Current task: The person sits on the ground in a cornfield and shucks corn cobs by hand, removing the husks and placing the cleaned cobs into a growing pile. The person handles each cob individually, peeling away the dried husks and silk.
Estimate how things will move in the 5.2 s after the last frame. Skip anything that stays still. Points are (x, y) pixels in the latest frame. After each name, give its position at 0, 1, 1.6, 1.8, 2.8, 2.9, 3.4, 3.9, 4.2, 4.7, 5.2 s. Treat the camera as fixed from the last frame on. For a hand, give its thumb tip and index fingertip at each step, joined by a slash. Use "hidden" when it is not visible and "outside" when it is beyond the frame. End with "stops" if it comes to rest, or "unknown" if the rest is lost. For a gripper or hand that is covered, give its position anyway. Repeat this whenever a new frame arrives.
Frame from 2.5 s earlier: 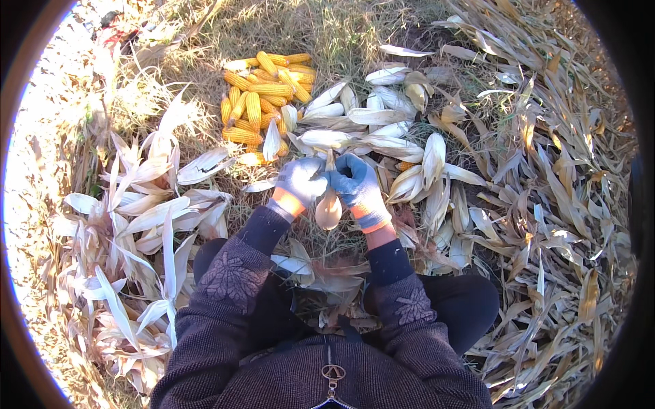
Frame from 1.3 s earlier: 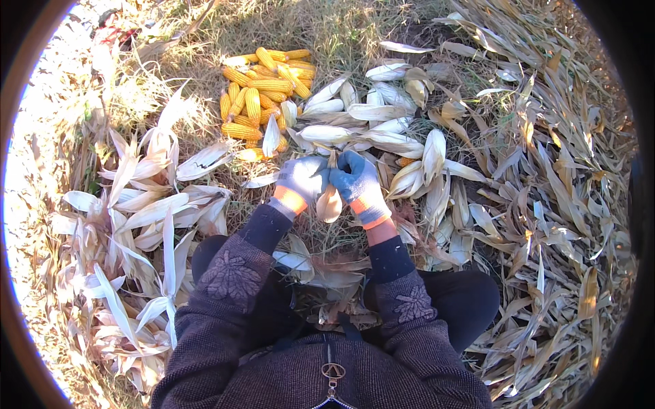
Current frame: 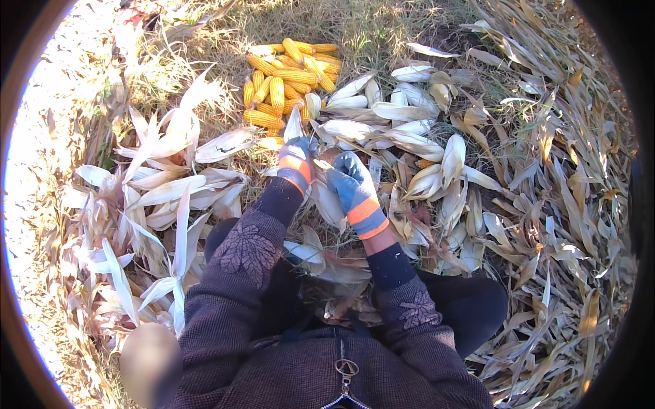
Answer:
short ear of corn: (323, 184) (295, 159) (313, 160) (318, 163) (376, 158) (378, 158) (390, 160) (371, 172) (369, 174) (368, 181) (369, 184)
left hand: (311, 143)/(312, 145) (262, 128)/(260, 128) (271, 122)/(276, 126) (282, 125)/(287, 129) (343, 166)/(351, 164) (341, 166)/(349, 163) (343, 160)/(351, 166) (374, 199)/(370, 172) (371, 198)/(369, 181) (365, 206)/(360, 197) (369, 208)/(364, 195)
right hand: (326, 172)/(332, 171) (366, 186)/(372, 188) (370, 167)/(380, 152) (327, 184)/(338, 166) (395, 152)/(397, 139) (402, 145)/(400, 136) (412, 138)/(405, 141) (392, 144)/(383, 146) (390, 146)/(380, 149) (383, 157)/(374, 161) (382, 156)/(375, 160)

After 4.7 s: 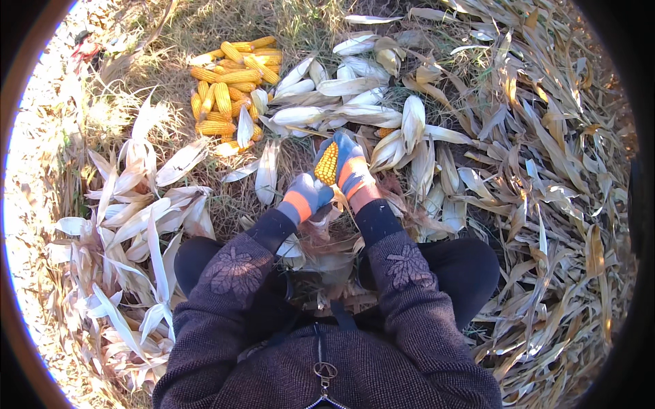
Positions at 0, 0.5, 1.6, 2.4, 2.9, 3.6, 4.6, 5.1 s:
short ear of corn: (326, 164) (329, 167) (326, 165) (330, 169) (329, 161) (317, 158) (331, 170) (291, 150)
bunch of dried corn husk: hidden hidden hidden hidden hidden hidden (305, 202) (279, 212)
left hand: (329, 190)/(323, 181) (334, 191)/(327, 178) (335, 192)/(332, 184) (336, 191)/(331, 183) (333, 197)/(332, 189) (334, 199)/(333, 187) (316, 196)/(312, 185) (300, 190)/(290, 180)
right hand: (337, 136)/(329, 142) (336, 135)/(330, 141) (317, 147)/(321, 146) (324, 147)/(327, 148) (323, 152)/(328, 151) (304, 157)/(312, 152) (342, 147)/(332, 153) (301, 132)/(290, 138)

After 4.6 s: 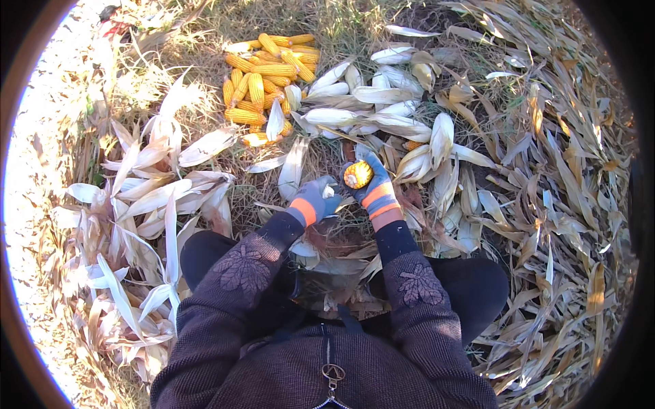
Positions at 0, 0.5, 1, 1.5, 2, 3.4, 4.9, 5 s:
short ear of corn: (357, 175) (320, 150) hidden hidden hidden hidden hidden hidden
small ear of corn: (292, 170) (292, 170) (292, 170) (292, 170) (292, 170) (285, 175) (277, 155) (280, 152)
bunch of dried corn husk: (327, 202) (302, 209) (258, 180) hidden hidden hidden hidden hidden
left hand: (339, 199)/(336, 188) (326, 190)/(317, 179) (265, 149)/(251, 129) (66, 165)/(44, 160) (162, 121)/(149, 108) (264, 146)/(266, 139) (265, 149)/(260, 139) (276, 144)/(272, 135)
right hand: (371, 154)/(360, 158) (332, 134)/(320, 138) (317, 148)/(314, 143) (339, 177)/(339, 175) (322, 191)/(322, 190) (289, 164)/(286, 171) (278, 151)/(279, 148) (283, 146)/(283, 141)

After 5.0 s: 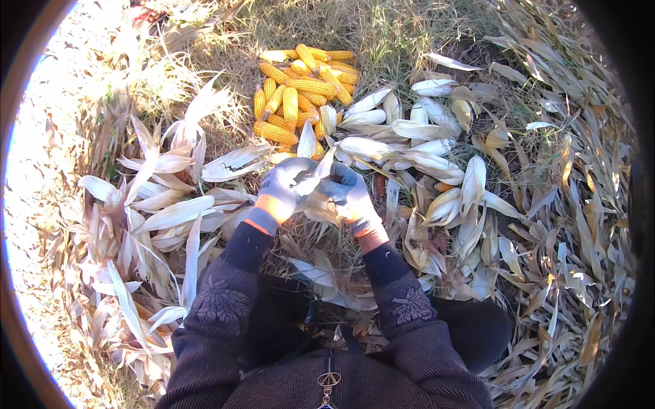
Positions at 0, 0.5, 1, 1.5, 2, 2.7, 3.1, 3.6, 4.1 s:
small ear of corn: (319, 194) (332, 204) (331, 208) (356, 196) (377, 191) (352, 211) (351, 221) (346, 221) (357, 230)
bunch of pale husk leaves and silk: hidden hidden hidden hidden hidden hidden (413, 174) (398, 162) (409, 169)
left hand: (313, 180)/(309, 169) (330, 188)/(329, 183) (332, 190)/(334, 186) (323, 173)/(326, 172) (338, 200)/(340, 195) (347, 188)/(357, 183) (359, 230)/(365, 196) (358, 215)/(359, 206) (369, 231)/(374, 215)
right hand: (320, 183)/(319, 176) (331, 193)/(338, 189) (338, 190)/(343, 188) (385, 174)/(384, 169) (413, 174)/(414, 167) (377, 179)/(378, 173) (430, 166)/(432, 160) (390, 168)/(390, 160) (412, 172)/(404, 180)

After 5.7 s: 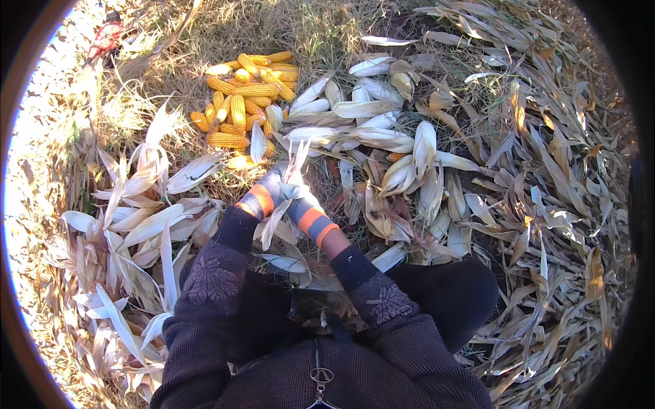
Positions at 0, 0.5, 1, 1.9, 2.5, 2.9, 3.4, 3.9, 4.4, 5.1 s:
long ear of corn: (425, 148) (425, 148) (425, 148) (436, 150) (455, 145) (424, 134) (418, 174) (416, 179) (415, 176) (416, 184)
bunch of pale husk leaves and silk: (287, 189) (193, 162) hidden hidden hidden hidden hidden hidden hidden hidden
left hand: (301, 185)/(301, 173) (192, 140)/(187, 132) (57, 264)/(39, 260) (320, 181)/(322, 159) (374, 184)/(378, 167) (385, 155)/(379, 127) (387, 155)/(385, 140) (385, 140)/(383, 133) (383, 141)/(382, 135) (386, 143)/(383, 140)
right hand: (279, 195)/(279, 192) (283, 185)/(298, 165) (399, 160)/(399, 161) (401, 167)/(413, 169) (424, 142)/(422, 143) (412, 118)/(415, 117) (394, 142)/(395, 132) (392, 152)/(394, 139) (391, 150)/(392, 141) (389, 145)/(391, 139)

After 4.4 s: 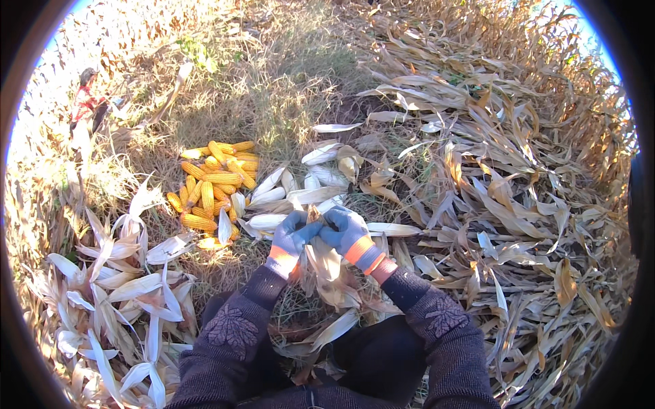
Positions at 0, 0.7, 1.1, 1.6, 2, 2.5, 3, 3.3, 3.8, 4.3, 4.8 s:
long ear of corn: (321, 249) (323, 255) (316, 253) (308, 254) (312, 236) (333, 234) (361, 232) (384, 238) (387, 237) (356, 235) (331, 246)
left hand: (317, 225)/(316, 220) (318, 226)/(317, 224) (317, 225)/(315, 219) (311, 225)/(310, 220) (311, 223)/(310, 220) (308, 222)/(309, 220) (317, 247)/(320, 246) (336, 260)/(340, 257) (318, 281)/(318, 272) (320, 244)/(329, 253) (308, 222)/(325, 228)
right hand: (322, 232)/(324, 224) (322, 227)/(325, 222) (326, 223)/(328, 218) (317, 229)/(317, 224) (336, 217)/(331, 209) (351, 205)/(347, 199) (388, 207)/(384, 204) (398, 221)/(400, 215) (409, 210)/(410, 204) (374, 197)/(374, 193) (345, 216)/(341, 206)

